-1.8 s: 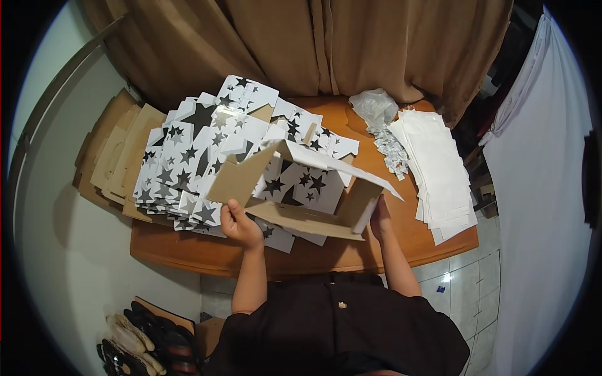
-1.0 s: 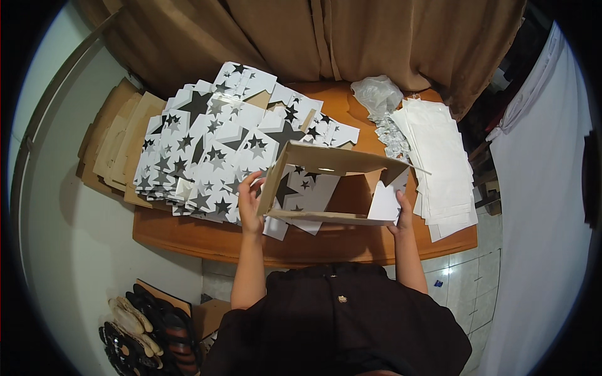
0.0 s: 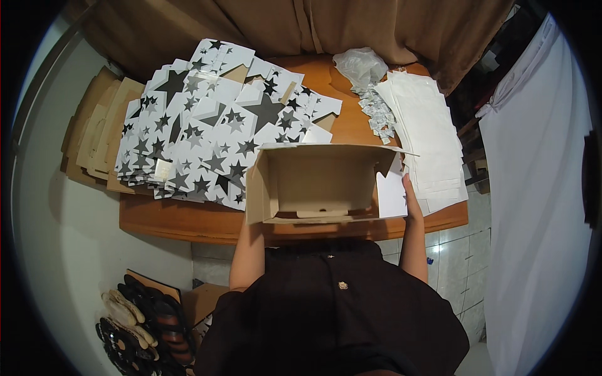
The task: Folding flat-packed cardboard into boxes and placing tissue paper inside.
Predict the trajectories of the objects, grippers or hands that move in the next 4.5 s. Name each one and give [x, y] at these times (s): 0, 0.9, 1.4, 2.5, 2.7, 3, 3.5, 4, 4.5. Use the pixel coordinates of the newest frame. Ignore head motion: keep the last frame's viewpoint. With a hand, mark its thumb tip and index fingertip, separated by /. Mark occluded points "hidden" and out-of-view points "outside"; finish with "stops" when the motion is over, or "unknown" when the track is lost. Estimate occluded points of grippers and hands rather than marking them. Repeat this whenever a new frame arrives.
left hand: [266, 167]/[274, 162] [305, 155]/[306, 139] [331, 194]/[336, 156] [321, 189]/[327, 171] [246, 175]/[237, 161] [283, 182]/[268, 158] [299, 181]/[282, 154] [312, 217]/[309, 193] [274, 197]/[271, 184]
right hand: [401, 176]/[391, 174] [358, 186]/[384, 153] [356, 195]/[378, 162] [371, 188]/[368, 165] [371, 186]/[376, 165] [365, 216]/[371, 181] [363, 211]/[371, 189] [349, 207]/[356, 187] [357, 202]/[366, 185]

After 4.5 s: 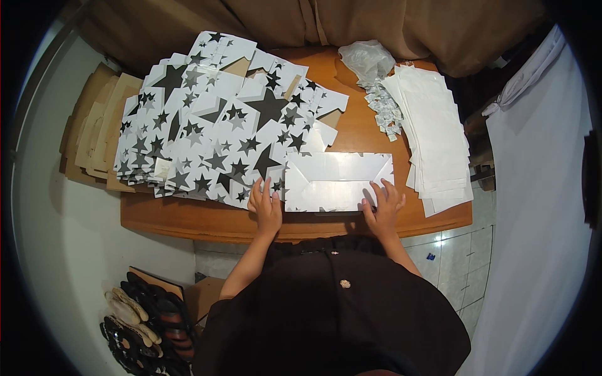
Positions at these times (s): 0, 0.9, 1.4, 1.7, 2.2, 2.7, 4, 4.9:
star-patterned cardboard box: [339, 181] [376, 161] [347, 160] [343, 150] [341, 156] [352, 167] [357, 158] [357, 158]
white tissue paper sheet: hidden hidden hidden hidden hidden hidden [444, 161] [430, 167]
left hand: [278, 195]/[274, 182] [326, 179]/[296, 146] [339, 114]/[337, 95] [324, 141]/[316, 118] [311, 205]/[310, 199] [309, 207]/[309, 202] [371, 181]/[370, 166] [410, 168]/[389, 146]
right hand: [362, 203]/[373, 185] [443, 174]/[445, 160] [418, 192]/[421, 182] [382, 192]/[393, 172] [374, 200]/[382, 191] [386, 207]/[390, 198] [422, 192]/[428, 182] [420, 205]/[419, 202]

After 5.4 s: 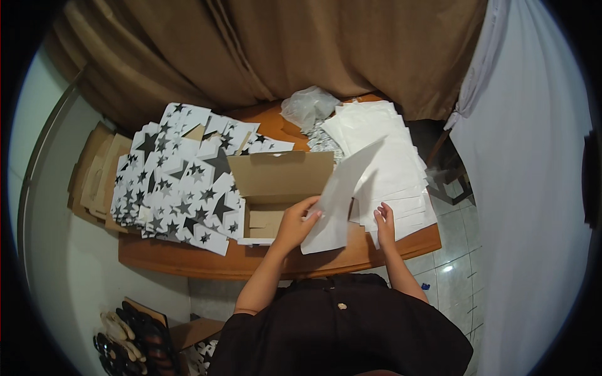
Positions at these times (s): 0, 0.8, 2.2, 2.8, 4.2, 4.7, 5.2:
white tissue paper sheet: [337, 199] [285, 215] [299, 222] [295, 219] [287, 214] [292, 216] [289, 220]
small silica gel packet: hidden hidden hidden hidden [361, 168] [314, 200] [311, 203]
left hand: [321, 215]/[319, 198] [259, 238]/[248, 225] [298, 230]/[308, 219] [291, 229]/[291, 235] [274, 227]/[272, 226] [284, 229]/[282, 225] [267, 236]/[265, 233]
right hand: [376, 212]/[380, 204] [319, 224]/[337, 203] [313, 250]/[312, 247] [315, 245]/[316, 244] [361, 173]/[362, 166] [314, 224]/[314, 211] [322, 236]/[327, 233]

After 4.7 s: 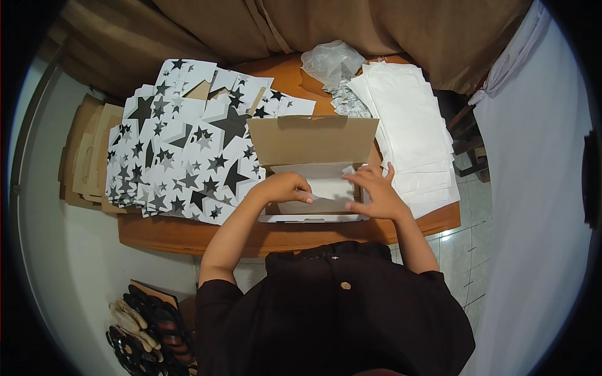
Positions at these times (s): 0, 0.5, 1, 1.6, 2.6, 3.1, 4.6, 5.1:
small silica gel packet: [349, 171] [343, 173] [337, 175] [338, 160] [355, 156] [348, 157] [339, 196] [308, 201]
left hand: [312, 202]/[307, 196] [290, 209]/[286, 204] [294, 195]/[295, 181] [298, 182]/[298, 169] [321, 210]/[330, 187] [298, 169]/[304, 162] [296, 214]/[299, 207] [293, 209]/[294, 200]
right hand: [349, 199]/[348, 183] [352, 209]/[356, 206] [333, 205]/[334, 181] [328, 205]/[335, 165] [347, 186]/[346, 164] [344, 176]/[344, 163] [347, 204]/[342, 202] [330, 187]/[329, 179]

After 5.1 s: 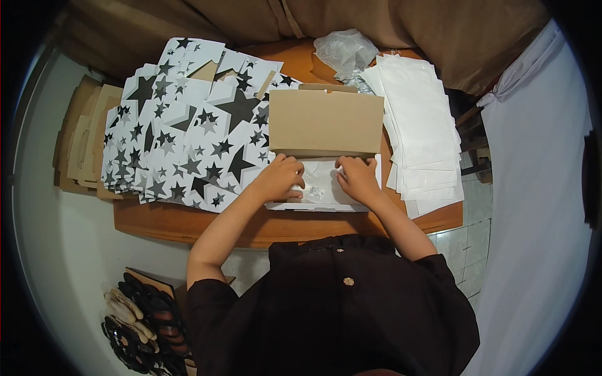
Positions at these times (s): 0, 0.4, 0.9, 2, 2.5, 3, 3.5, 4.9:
star-patterned cardboard box: [325, 157] [325, 157] [325, 155] [327, 175] [324, 178] [324, 178] [328, 167] [327, 164]
left hand: [300, 200]/[301, 191] [295, 181]/[290, 160] [299, 217]/[289, 196] [316, 211]/[317, 205] [313, 217]/[313, 212] [299, 210]/[298, 201] [320, 206]/[309, 196] [325, 196]/[313, 176]
right hand: [338, 179]/[338, 171] [369, 143]/[385, 124] [393, 114]/[405, 110] [359, 191]/[378, 172] [352, 207]/[361, 195] [354, 206]/[358, 197] [356, 197]/[356, 189] [342, 192]/[345, 186]

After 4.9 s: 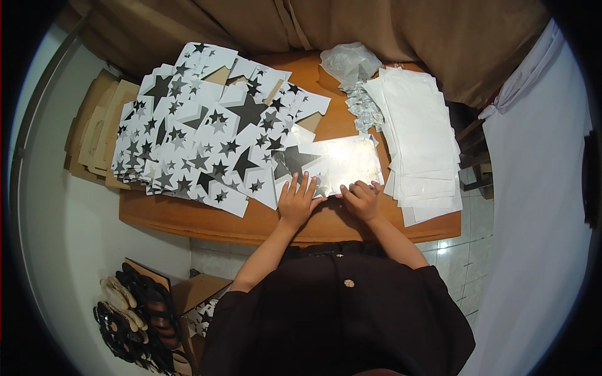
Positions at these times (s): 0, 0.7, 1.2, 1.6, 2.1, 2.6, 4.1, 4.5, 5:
star-patterned cardboard box: [327, 168] [331, 181] [332, 179] [279, 169] [77, 186] hidden hidden hidden hidden
left hand: [324, 199]/[313, 179] [314, 209]/[304, 198] [341, 219]/[308, 205] [303, 232]/[253, 205] [105, 244]/[79, 211] unknown
right hand: [340, 195]/[343, 189] [372, 192]/[375, 162] [378, 200]/[383, 173] [348, 223]/[371, 154] [148, 240]/[137, 196] [48, 140]/[49, 60] unknown

